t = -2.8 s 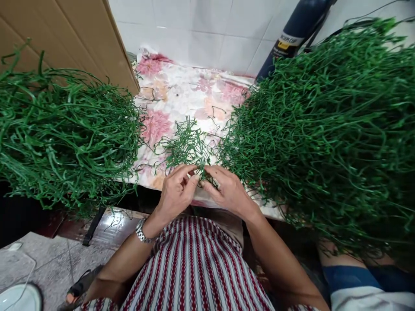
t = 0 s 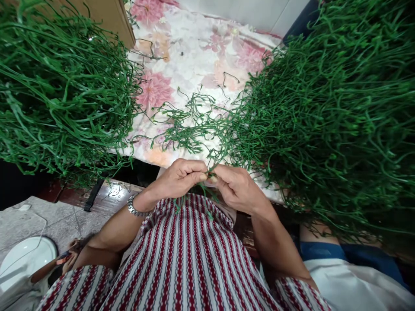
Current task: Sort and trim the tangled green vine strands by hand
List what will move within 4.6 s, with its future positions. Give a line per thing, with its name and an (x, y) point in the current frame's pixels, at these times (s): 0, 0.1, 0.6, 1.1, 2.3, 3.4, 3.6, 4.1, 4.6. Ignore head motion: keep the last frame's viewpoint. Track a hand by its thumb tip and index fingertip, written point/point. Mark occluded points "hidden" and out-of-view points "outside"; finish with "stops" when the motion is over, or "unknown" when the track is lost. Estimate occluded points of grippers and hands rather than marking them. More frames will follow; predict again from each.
small bunch of green vine strands: (206, 183) (206, 192) (205, 171) (209, 174) (196, 178) (198, 193) (220, 189) (224, 164) (206, 172)
left hand: (210, 176)/(202, 186) (207, 189)/(197, 198) (209, 162)/(202, 171) (209, 167)/(204, 176) (201, 155)/(195, 161) (183, 132)/(181, 142) (201, 147)/(196, 156) (216, 180)/(210, 185) (206, 159)/(201, 170)
right hand: (211, 177)/(216, 187) (214, 191)/(217, 200) (248, 167)/(235, 168) (209, 175)/(215, 183) (200, 188)/(208, 195) (196, 194)/(197, 200) (215, 189)/(211, 192) (220, 156)/(226, 167) (205, 177)/(205, 170)

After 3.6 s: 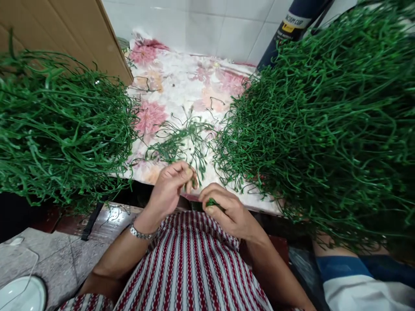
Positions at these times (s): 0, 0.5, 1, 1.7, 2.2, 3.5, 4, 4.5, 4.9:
small bunch of green vine strands: (213, 204) (214, 180) (199, 188) (197, 187) (204, 191) (204, 188) (201, 195) (201, 191) (202, 189)
left hand: (191, 167)/(188, 175) (209, 196)/(204, 201) (197, 177)/(194, 187) (190, 178)/(186, 191) (193, 181)/(204, 176) (196, 191)/(199, 193) (192, 196)/(190, 207) (186, 193)/(189, 201) (187, 192)/(190, 191)
right hand: (208, 205)/(204, 208) (210, 173)/(217, 182) (198, 194)/(197, 187) (202, 185)/(196, 181) (208, 187)/(206, 185) (203, 188)/(206, 190) (209, 196)/(210, 200) (207, 192)/(209, 194) (201, 185)/(202, 182)

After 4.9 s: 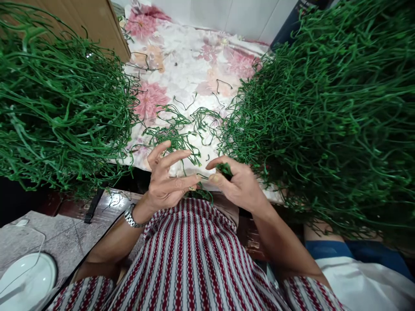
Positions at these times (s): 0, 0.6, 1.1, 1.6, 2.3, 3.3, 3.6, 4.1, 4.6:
small bunch of green vine strands: (209, 178) (211, 182) (211, 179) (210, 175) (207, 174) (206, 175) (205, 174) (205, 175) (197, 166)
left hand: (193, 181)/(197, 180) (201, 184)/(202, 179) (197, 178)/(202, 182) (201, 179)/(201, 177) (201, 176)/(200, 177) (194, 173)/(198, 177) (200, 177)/(191, 178) (196, 188)/(183, 186) (202, 165)/(187, 170)
right hand: (209, 174)/(209, 171) (207, 185)/(210, 184) (203, 184)/(205, 177) (206, 175)/(206, 171) (202, 176)/(205, 172) (204, 174)/(203, 175) (203, 173)/(202, 176) (209, 180)/(202, 186) (309, 108)/(300, 105)

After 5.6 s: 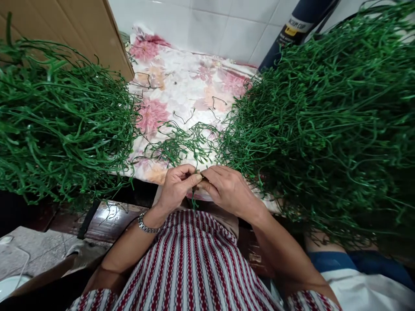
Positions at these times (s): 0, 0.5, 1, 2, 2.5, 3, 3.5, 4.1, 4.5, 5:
small bunch of green vine strands: (196, 185) (193, 184) (196, 186) (192, 176) (199, 179) (194, 185) (194, 192) (204, 176) (201, 175) (191, 175)
left hand: (201, 175)/(194, 182) (198, 165)/(187, 177) (202, 164)/(190, 175) (194, 151)/(191, 163) (200, 162)/(194, 173) (196, 163)/(187, 175) (190, 158)/(182, 171) (207, 184)/(205, 193) (195, 178)/(197, 179) (190, 173)/(187, 185)
right hand: (198, 181)/(203, 183) (197, 181)/(202, 192) (199, 181)/(201, 192) (196, 182)/(197, 190) (195, 178)/(201, 179) (193, 189)/(202, 198) (196, 196)/(202, 206) (211, 172)/(206, 177) (207, 178)/(206, 179) (207, 177)/(206, 170)

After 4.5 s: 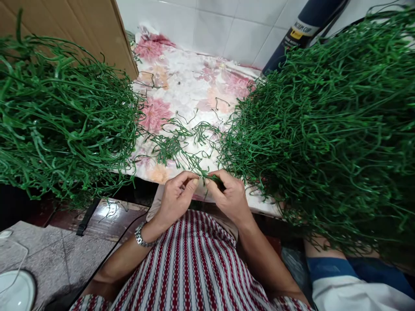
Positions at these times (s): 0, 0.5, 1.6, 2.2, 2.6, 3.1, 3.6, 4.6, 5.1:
small bunch of green vine strands: (203, 176) (193, 175) (200, 183) (196, 186) (195, 183) (198, 184) (197, 184) (196, 187) (196, 216)
left hand: (197, 179)/(199, 179) (192, 173)/(188, 186) (199, 176)/(196, 181) (194, 180)/(191, 187) (191, 180)/(187, 187) (193, 183)/(188, 190) (193, 183)/(190, 188) (196, 192)/(180, 196) (198, 214)/(179, 213)
right hand: (208, 179)/(208, 180) (209, 178)/(208, 171) (205, 180)/(204, 179) (197, 183)/(197, 180) (201, 182)/(201, 182) (200, 183)/(199, 183) (201, 183)/(197, 181) (198, 192)/(203, 196) (202, 212)/(200, 215)

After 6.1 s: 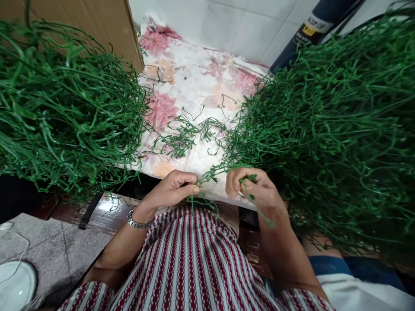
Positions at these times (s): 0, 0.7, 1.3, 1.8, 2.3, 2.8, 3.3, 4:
small bunch of green vine strands: (211, 181) (208, 176) (211, 175) (209, 173) (209, 183) (210, 190) (212, 186) (217, 194)
left hand: (204, 188)/(187, 195) (204, 173)/(198, 180) (207, 179)/(198, 187) (205, 171)/(205, 173) (207, 179)/(206, 178) (212, 183)/(209, 182) (212, 177)/(212, 180) (212, 189)/(209, 196)
right hand: (244, 182)/(238, 188) (211, 175)/(216, 175) (220, 172)/(218, 166) (217, 174)/(215, 167) (217, 181)/(211, 175) (217, 186)/(208, 173) (212, 181)/(207, 175) (215, 192)/(218, 195)

